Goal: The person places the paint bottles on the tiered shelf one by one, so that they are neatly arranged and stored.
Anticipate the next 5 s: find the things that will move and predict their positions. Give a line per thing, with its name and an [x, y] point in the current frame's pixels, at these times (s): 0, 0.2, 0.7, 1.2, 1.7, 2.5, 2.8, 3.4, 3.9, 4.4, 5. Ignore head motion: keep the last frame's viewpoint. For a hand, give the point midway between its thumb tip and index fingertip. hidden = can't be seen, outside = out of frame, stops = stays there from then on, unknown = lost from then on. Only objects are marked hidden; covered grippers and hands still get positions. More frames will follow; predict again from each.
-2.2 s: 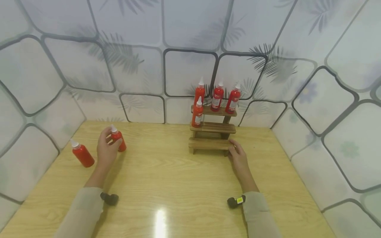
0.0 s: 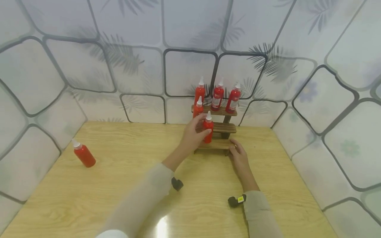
red paint bottle with white cap: [208, 130] [213, 125] [220, 119] [219, 115] stops
left hand: [210, 122] [214, 118] [222, 113] [222, 108] [220, 106] [221, 106] [220, 106] [205, 118] [172, 135] [128, 140] [72, 147]

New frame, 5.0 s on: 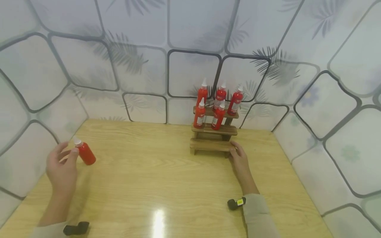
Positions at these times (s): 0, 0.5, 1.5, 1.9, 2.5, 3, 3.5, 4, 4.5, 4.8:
red paint bottle with white cap: [85, 152] [85, 153] [94, 149] [120, 145] [156, 144] [176, 143] [198, 139] [224, 134] [233, 124] [238, 121]
left hand: [74, 145] [80, 143] [91, 140] [117, 136] [156, 137] [178, 137] [200, 131] [227, 126] [237, 118] [240, 116]

